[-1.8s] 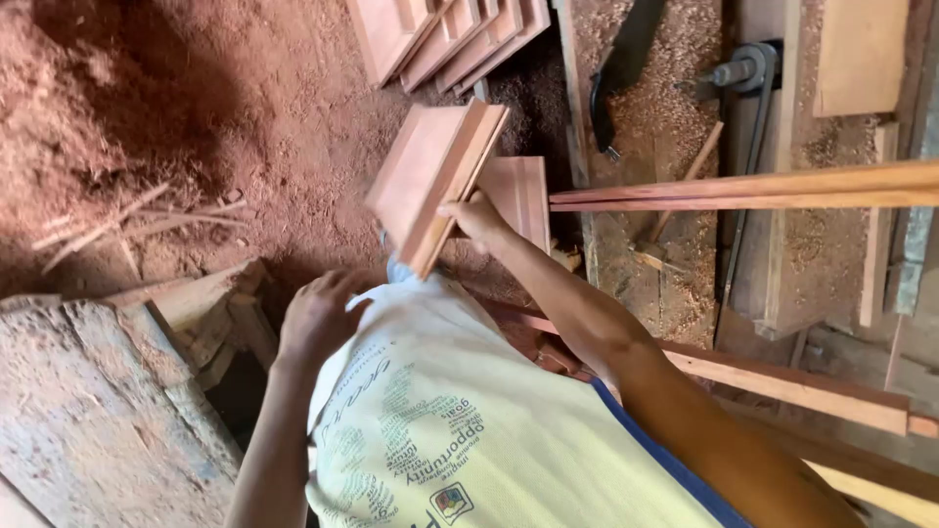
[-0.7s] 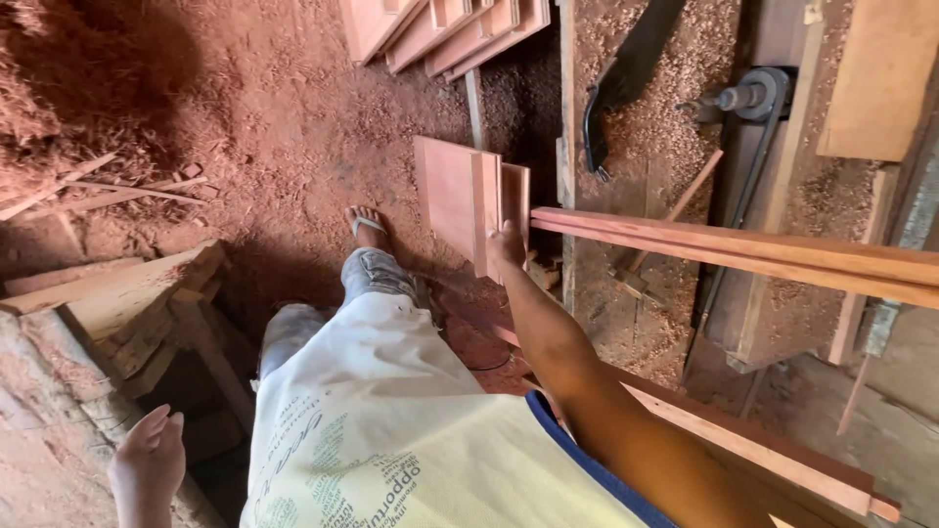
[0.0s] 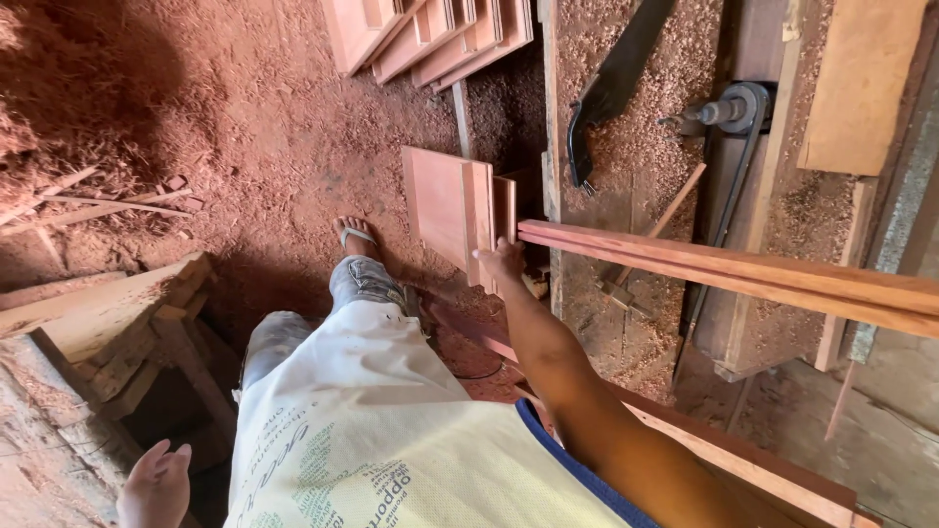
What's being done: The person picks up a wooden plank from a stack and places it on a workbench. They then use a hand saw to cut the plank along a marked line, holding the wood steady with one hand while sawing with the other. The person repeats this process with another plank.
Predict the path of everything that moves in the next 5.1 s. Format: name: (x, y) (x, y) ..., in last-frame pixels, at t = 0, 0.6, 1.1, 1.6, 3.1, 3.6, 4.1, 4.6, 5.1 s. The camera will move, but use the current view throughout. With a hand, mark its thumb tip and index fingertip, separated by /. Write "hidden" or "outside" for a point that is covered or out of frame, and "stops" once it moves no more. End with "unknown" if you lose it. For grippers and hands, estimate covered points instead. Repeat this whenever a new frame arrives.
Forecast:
wooden panel with battens: (446, 210) (432, 185) (415, 220) (399, 218) (451, 202) (437, 187) (440, 163) (456, 144) (456, 144)
wooden panel with battens: (505, 208) (479, 179) (499, 212) (500, 197) (503, 198) (490, 175) (504, 146) (529, 152) (529, 152)
long grooved wooden strip: (734, 268) (835, 158) (737, 72) (769, 9) (712, 117) stops
left hand: (188, 448)/(165, 445) (670, 258)/(690, 144) (823, 100)/(837, 34) (833, 12)/(821, 6) (214, 339)/(158, 332) unknown
right hand: (475, 249)/(500, 240) (454, 235)/(472, 225) (435, 222)/(454, 219) (442, 239)/(445, 237) (474, 236)/(490, 237) (481, 211)/(494, 218) (498, 190)/(513, 173) (459, 346)/(462, 349) (424, 277)/(425, 272)

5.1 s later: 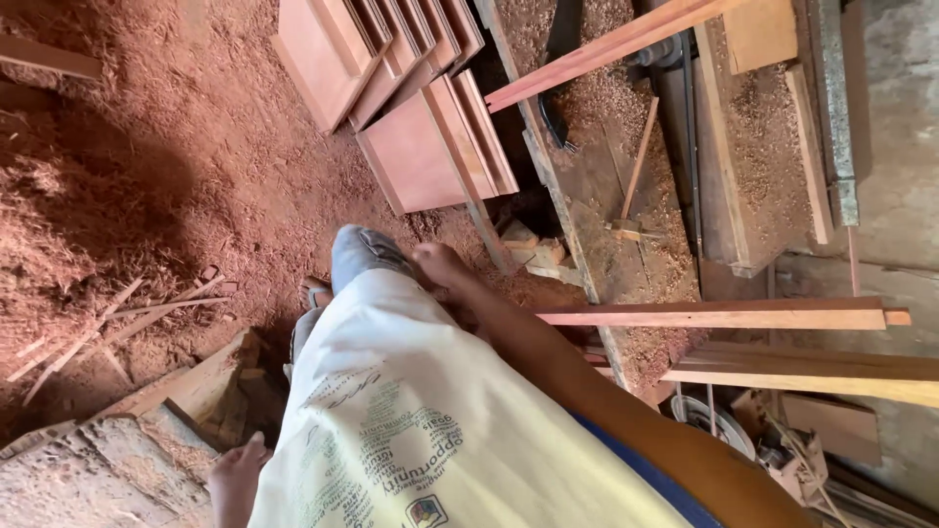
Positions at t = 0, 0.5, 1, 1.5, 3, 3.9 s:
wooden panel with battens: (323, 59) (323, 59) (329, 13) (287, 10) outside outside
left hand: (255, 427)/(262, 440) (316, 395)/(323, 414) unknown
right hand: (412, 252)/(413, 251) (408, 105)/(421, 86) (375, 52)/(391, 30) (330, 33)/(337, 36) (249, 422)/(231, 422) (229, 436)/(193, 413)

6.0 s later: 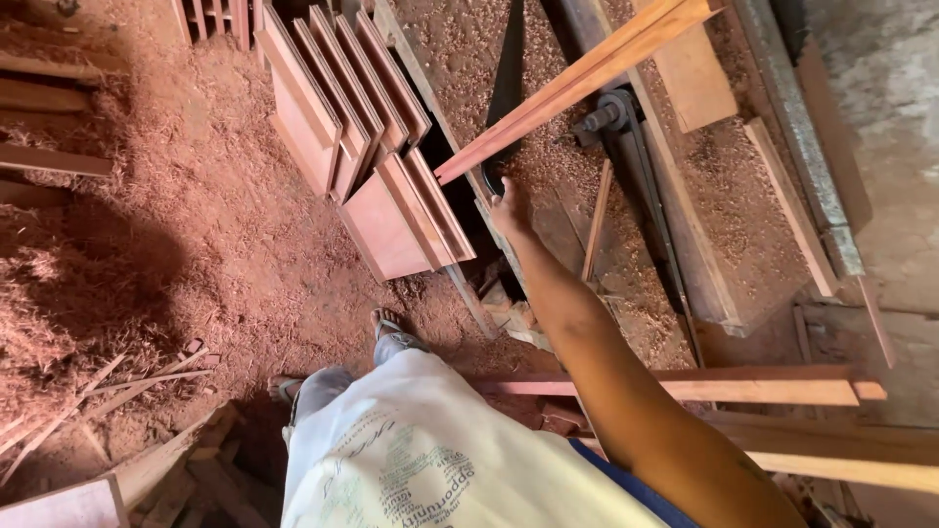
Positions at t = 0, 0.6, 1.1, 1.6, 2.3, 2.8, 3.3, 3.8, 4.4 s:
wooden panel with battens: (62, 509) (62, 509) outside outside outside outside outside outside outside
hand saw: (506, 88) (527, 75) (620, 121) (525, 178) (166, 331) (76, 440) outside outside outside
right hand: (494, 195)/(506, 175) (515, 183)/(527, 154) (599, 175)/(604, 183) (502, 232)/(526, 227) (322, 363)/(333, 354) (199, 429)/(219, 409) (119, 439)/(149, 418) (117, 452)/(112, 427) (115, 442)/(120, 431)

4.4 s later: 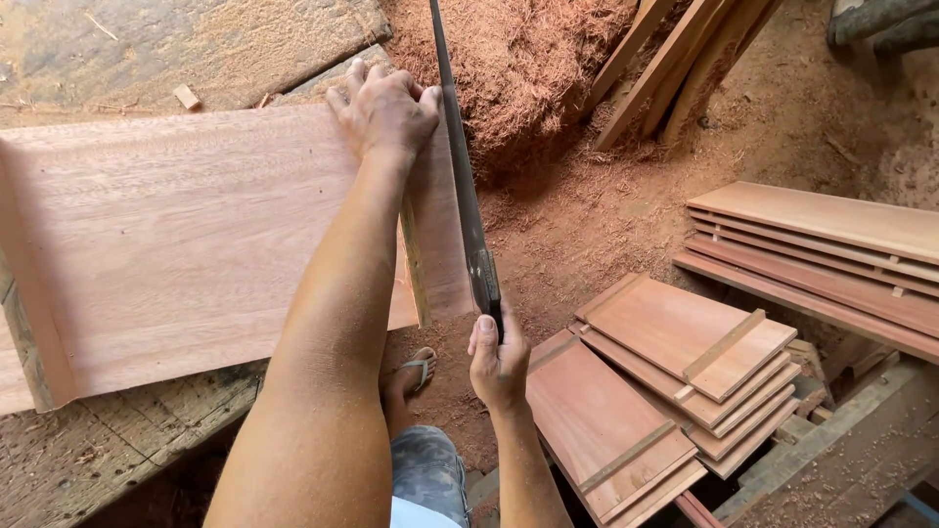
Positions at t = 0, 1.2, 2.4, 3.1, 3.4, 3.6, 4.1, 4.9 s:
hand saw: (464, 176) (465, 188) (455, 136) (460, 163) (467, 206) (454, 143) (452, 137) (455, 148)
left hand: (438, 92)/(417, 102) (434, 88)/(416, 102) (411, 89)/(397, 82) (413, 89)/(397, 92) (414, 89)/(390, 79) (412, 90)/(394, 88) (412, 92)/(399, 97) (413, 89)/(394, 85)
right hand: (484, 316)/(479, 297) (501, 357)/(497, 325) (484, 271)/(482, 252) (488, 312)/(480, 295) (497, 354)/(491, 325) (484, 272)/(478, 254) (476, 256)/(475, 230) (480, 256)/(478, 228)

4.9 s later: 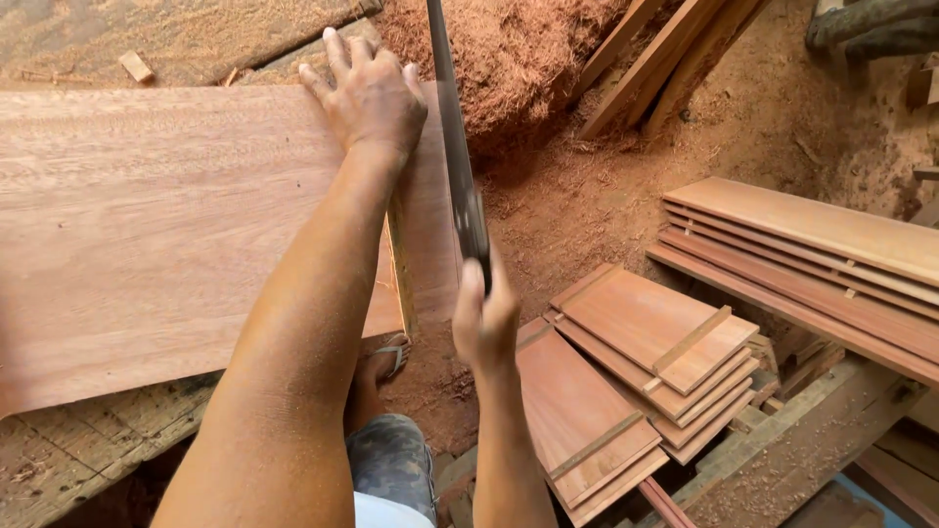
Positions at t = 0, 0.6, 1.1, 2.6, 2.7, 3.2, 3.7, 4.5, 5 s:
wooden panel with battens: (183, 239) (183, 236) (183, 238) (184, 217) (188, 223) (184, 217) (193, 215) stops
hand saw: (456, 147) (456, 137) (458, 147) (460, 153) (458, 119) (460, 170) (466, 233) (465, 229) (467, 183)
left hand: (409, 69)/(388, 60) (411, 69)/(390, 63) (413, 73)/(394, 71) (413, 60)/(390, 53) (412, 56)/(388, 48) (410, 51)/(390, 53) (416, 49)/(395, 51) (414, 49)/(393, 43) (417, 46)/(394, 38)
right hand: (474, 265)/(473, 234) (470, 257)/(469, 226) (474, 279)/(466, 255) (475, 284)/(480, 254) (470, 229)/(467, 207) (477, 317)/(474, 287) (485, 393)/(489, 358) (482, 393)/(486, 355) (480, 336)/(485, 302)

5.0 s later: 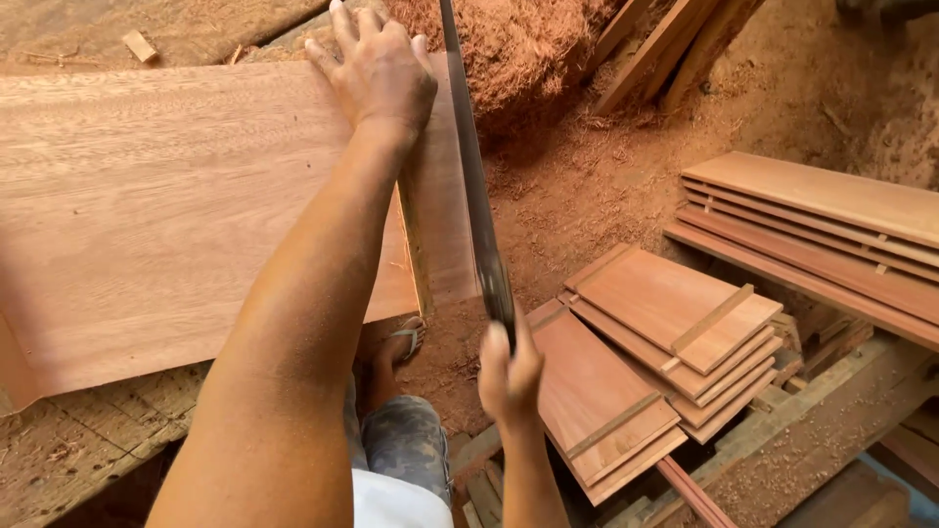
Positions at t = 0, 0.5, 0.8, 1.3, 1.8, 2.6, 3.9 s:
wooden panel with battens: (208, 220) (209, 210) (215, 215) (209, 205) (210, 212) (194, 212) (171, 257)
hand saw: (474, 176) (470, 118) (477, 219) (469, 112) (466, 106) (456, 101) (438, 94)
left hand: (417, 44)/(394, 38) (416, 38)/(384, 21) (418, 44)/(398, 42) (417, 35)/(389, 14) (417, 36)/(397, 37) (403, 25)/(381, 12) (350, 167)/(295, 119)
right hand: (496, 329)/(499, 295) (484, 242)/(491, 208) (505, 381)/(508, 344) (483, 227)/(481, 197) (479, 217)/(475, 193) (472, 203)/(478, 170) (470, 241)/(468, 205)

